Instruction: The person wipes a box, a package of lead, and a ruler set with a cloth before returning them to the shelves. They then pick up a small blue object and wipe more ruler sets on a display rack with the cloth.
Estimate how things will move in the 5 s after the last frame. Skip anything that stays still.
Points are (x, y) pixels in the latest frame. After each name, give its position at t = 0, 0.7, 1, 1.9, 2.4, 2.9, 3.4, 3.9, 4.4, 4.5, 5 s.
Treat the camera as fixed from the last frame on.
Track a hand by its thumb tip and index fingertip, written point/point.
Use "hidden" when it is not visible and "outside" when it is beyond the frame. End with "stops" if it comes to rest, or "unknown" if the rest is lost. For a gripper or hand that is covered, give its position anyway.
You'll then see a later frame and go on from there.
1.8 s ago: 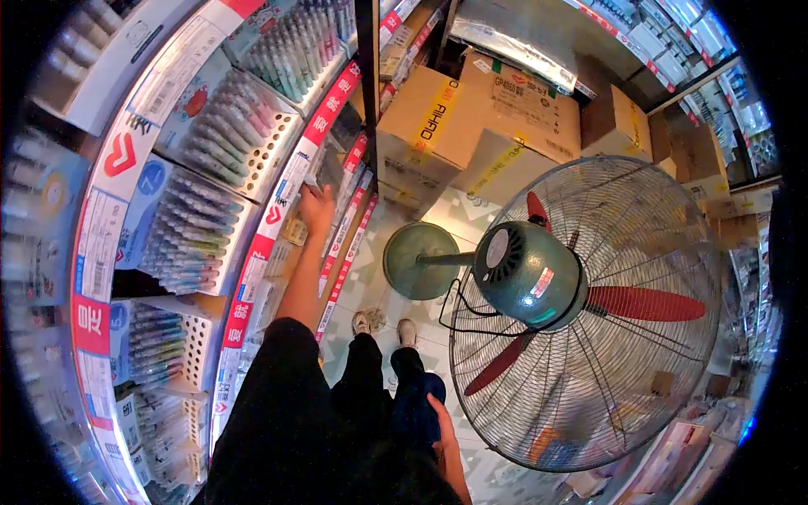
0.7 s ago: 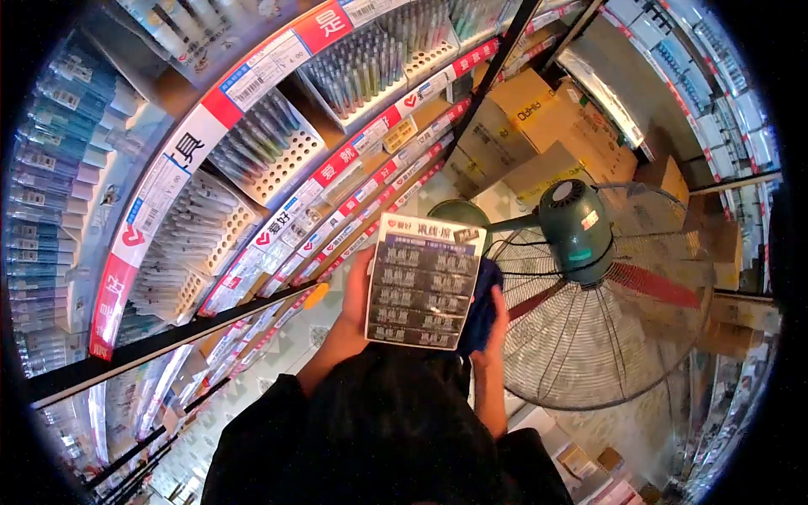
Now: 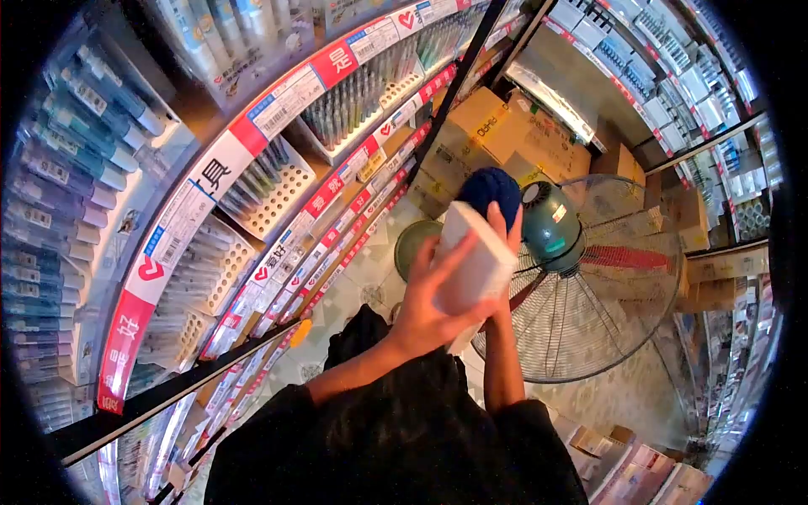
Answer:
dark blue cloth: (489, 199) (453, 326) (454, 324) (484, 339) (476, 338) (476, 330) (518, 309) (491, 204) (502, 207) (506, 229) (452, 316)
box of black erasers: (475, 268) (465, 247) (462, 253) (469, 274) (463, 275) (463, 269) (421, 239) (464, 273) (467, 275) (459, 270) (446, 280)
left hand: (484, 304)/(467, 236) (476, 291)/(448, 200) (462, 254)/(432, 192) (408, 236)/(419, 212) (343, 240)/(394, 219) (408, 236)/(434, 227) (351, 229)/(396, 211) (387, 256)/(428, 231) (384, 252)/(424, 236) (359, 245)/(405, 224) (379, 277)/(400, 263)
right hand: (492, 218)/(490, 205) (492, 287)/(448, 247) (459, 294)/(440, 250) (501, 308)/(466, 257) (480, 288)/(445, 252) (493, 244)/(468, 234) (514, 323)/(526, 289) (472, 188)/(501, 171) (485, 193)/(512, 175) (509, 204)/(525, 195) (464, 296)/(442, 288)

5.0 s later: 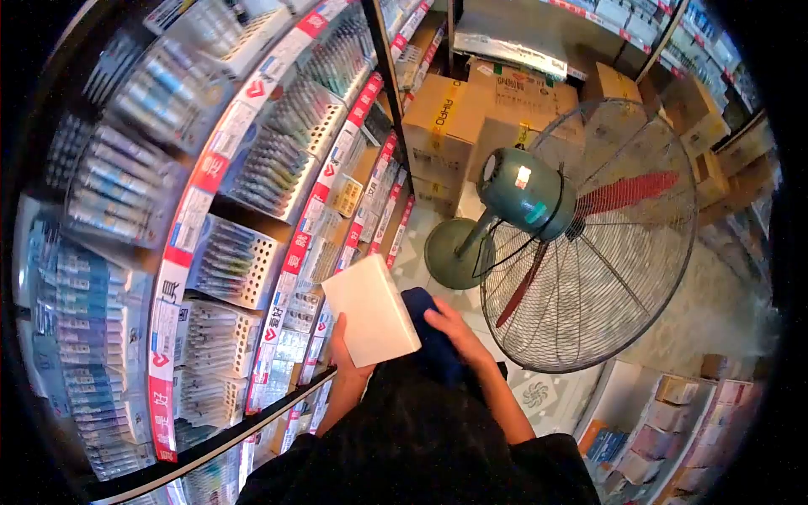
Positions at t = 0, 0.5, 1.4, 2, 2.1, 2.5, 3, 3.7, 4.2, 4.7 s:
dark blue cloth: (429, 331) (452, 294) (458, 287) (450, 282) (452, 284) (451, 300) (456, 315) (467, 334) (458, 366) (428, 404)
box of black erasers: (371, 311) (431, 268) (375, 139) (363, 150) (365, 150) (364, 147) (361, 159) (361, 159) (361, 159) hidden
box of yellow erasers: hidden hidden hidden hidden hidden hidden hidden (321, 260) (324, 276) (409, 429)
left hand: (341, 315)/(364, 294) (408, 285)/(394, 268) (366, 156)/(362, 157) (357, 165)/(346, 171) (357, 165)/(348, 172) (356, 164)/(352, 174) (365, 299)/(368, 305) (324, 283)/(306, 277) (326, 300)/(314, 298) (361, 414)/(395, 400)
right hand: (427, 310)/(418, 304) (434, 316)/(452, 284) (447, 290)/(468, 284) (438, 282)/(452, 281) (441, 285)/(455, 284) (442, 297)/(454, 297) (448, 308)/(464, 308) (457, 330)/(463, 321) (450, 357)/(456, 348) (477, 379)/(462, 375)

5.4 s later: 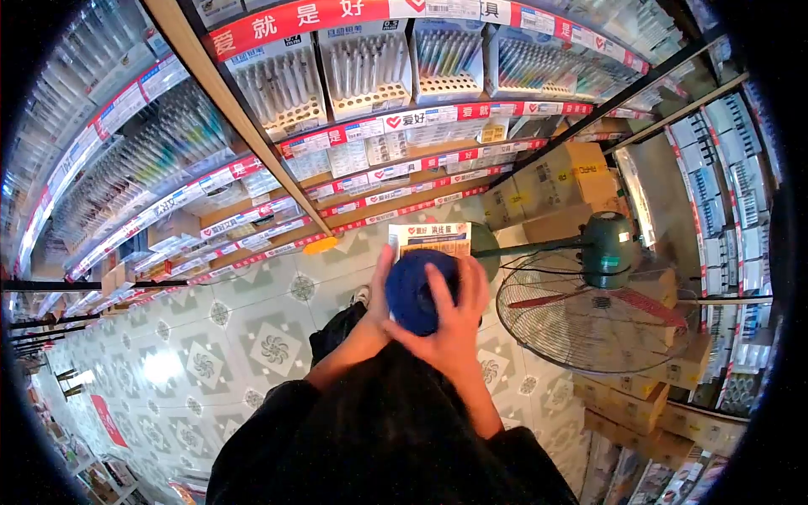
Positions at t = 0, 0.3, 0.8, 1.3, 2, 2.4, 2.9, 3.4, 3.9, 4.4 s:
dark blue cloth: (419, 290) (433, 255) (404, 253) (350, 266) (337, 280) (322, 285) (344, 282) (449, 308) (436, 412) (459, 381)
box of yellow erasers: (429, 263) (405, 285) (385, 287) (395, 260) (377, 257) (374, 253) (381, 255) (406, 260) (442, 199) (474, 141)
left hand: (370, 242)/(425, 232) (368, 258)/(411, 238) (345, 266)/(392, 247) (327, 261)/(375, 243) (320, 250)/(361, 230) (324, 231)/(370, 221) (337, 231)/(383, 227) (375, 232)/(407, 233) (445, 192)/(444, 184) (460, 141)/(468, 130)
right hand: (410, 317)/(445, 268) (414, 259)/(440, 210) (404, 273)/(396, 225) (360, 288)/(342, 240) (350, 301)/(352, 245) (338, 302)/(339, 248) (347, 303)/(350, 254) (450, 298)/(471, 287) (445, 396)/(445, 404) (471, 372)/(472, 370)

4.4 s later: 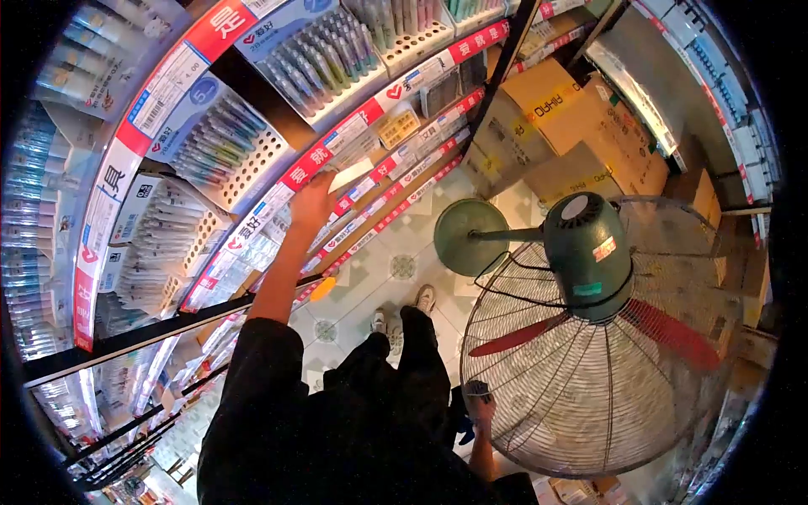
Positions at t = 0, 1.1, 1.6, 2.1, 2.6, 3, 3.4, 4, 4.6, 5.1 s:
dark blue cloth: (467, 407) (469, 419) (473, 419) (470, 425) (466, 426) (467, 422) (466, 419) (449, 417) (438, 415) (422, 428)
box of picture-printed erasers: hidden (284, 229) (284, 229) (284, 229) (284, 229) (287, 226) (287, 228) (281, 250) (282, 319) (289, 396)
left hand: (333, 192)/(335, 172) (324, 210)/(313, 204) (290, 229)/(296, 227) (295, 238)/(296, 237) (290, 243)/(293, 246) (278, 242)/(284, 237) (264, 231)/(270, 225) (262, 247)/(269, 241) (283, 347)/(284, 312) (270, 388)/(298, 346)
right hand: (476, 396)/(481, 389) (467, 410)/(471, 405) (471, 412)/(477, 409) (469, 416)/(474, 410) (465, 417)/(476, 411) (464, 412)/(471, 404) (465, 412)/(471, 405) (448, 406)/(456, 398) (436, 406)/(445, 398) (417, 417)/(429, 409)

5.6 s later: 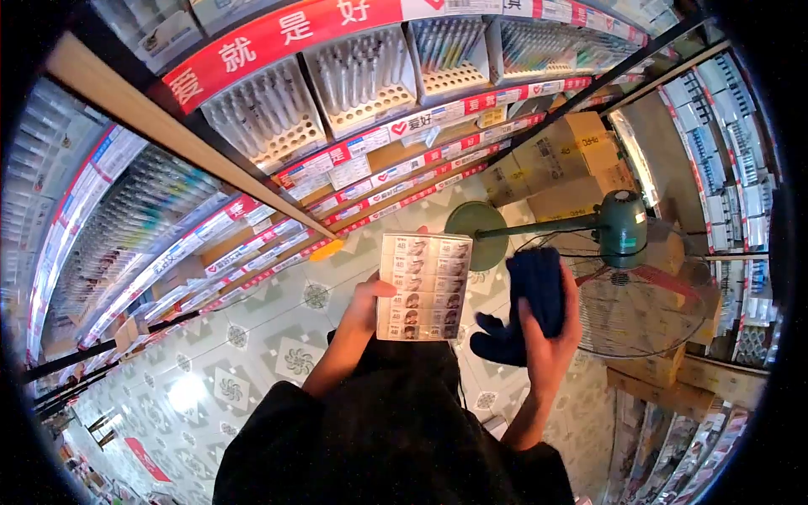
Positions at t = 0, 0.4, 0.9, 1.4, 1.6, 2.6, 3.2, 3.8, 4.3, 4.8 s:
dark blue cloth: (528, 300) (382, 331) (405, 339) (463, 350) (488, 332) (486, 378) (492, 335) (516, 396) (500, 418) (488, 415)
box of picture-printed erasers: (423, 287) (399, 285) (396, 321) (452, 322) (482, 322) (492, 358) (468, 356) (396, 293) (396, 161) (386, 161)
left hand: (388, 289)/(416, 247) (349, 272)/(392, 251) (347, 304)/(390, 294) (398, 310)/(435, 292) (444, 337)/(454, 322) (483, 384)/(458, 354) (442, 354)/(453, 335) (414, 280)/(402, 266) (395, 153)/(390, 156) (376, 163)/(370, 150)
right hand: (521, 307)/(554, 264) (395, 350)/(372, 304) (414, 361)/(394, 315) (461, 367)/(454, 333) (476, 341)/(474, 310) (478, 386)/(480, 362) (486, 336)/(490, 320) (512, 388)/(514, 384) (498, 405)/(499, 404) (488, 405)/(491, 401)

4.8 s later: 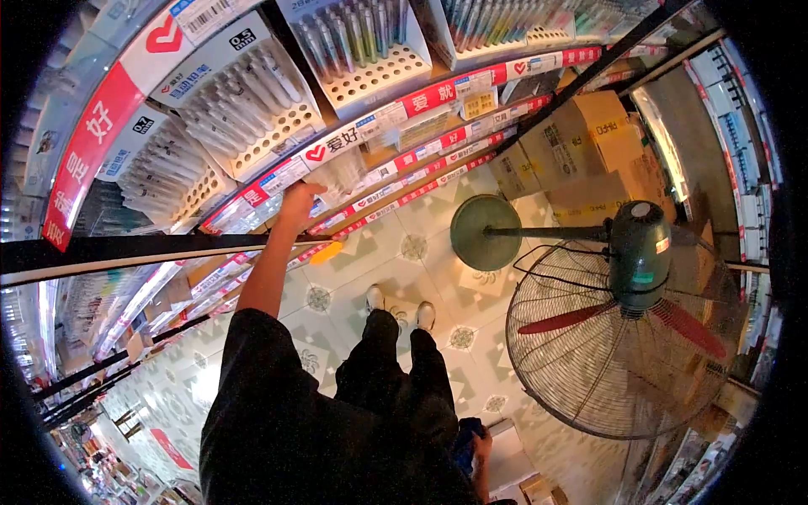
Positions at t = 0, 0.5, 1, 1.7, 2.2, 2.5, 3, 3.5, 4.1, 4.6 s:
dark blue cloth: (468, 442) (468, 449) (467, 441) (468, 440) (473, 434) (475, 428) (474, 423) (468, 408) (472, 374) (442, 440)
box of picture-printed erasers: (335, 181) (351, 168) (347, 164) hidden hidden hidden hidden hidden hidden hidden
box of white erasers: hidden hidden hidden hidden hidden hidden (276, 210) (308, 216) (409, 397) (448, 402)
left hand: (323, 185)/(318, 169) (322, 176)/(320, 162) (325, 170)/(315, 155) (304, 149)/(294, 134) (298, 167)/(284, 152) (302, 173)/(275, 167) (287, 184)/(270, 177) (287, 209)/(283, 204) (354, 364)/(400, 343) (413, 408)/(431, 365)
right hand: (469, 432)/(476, 426) (466, 443)/(474, 434) (464, 434)/(474, 427) (463, 435)/(473, 427) (468, 430)/(476, 422) (470, 424)/(479, 415) (468, 421)/(478, 411) (460, 405)/(473, 387) (466, 371)/(489, 336) (429, 450)/(451, 421)

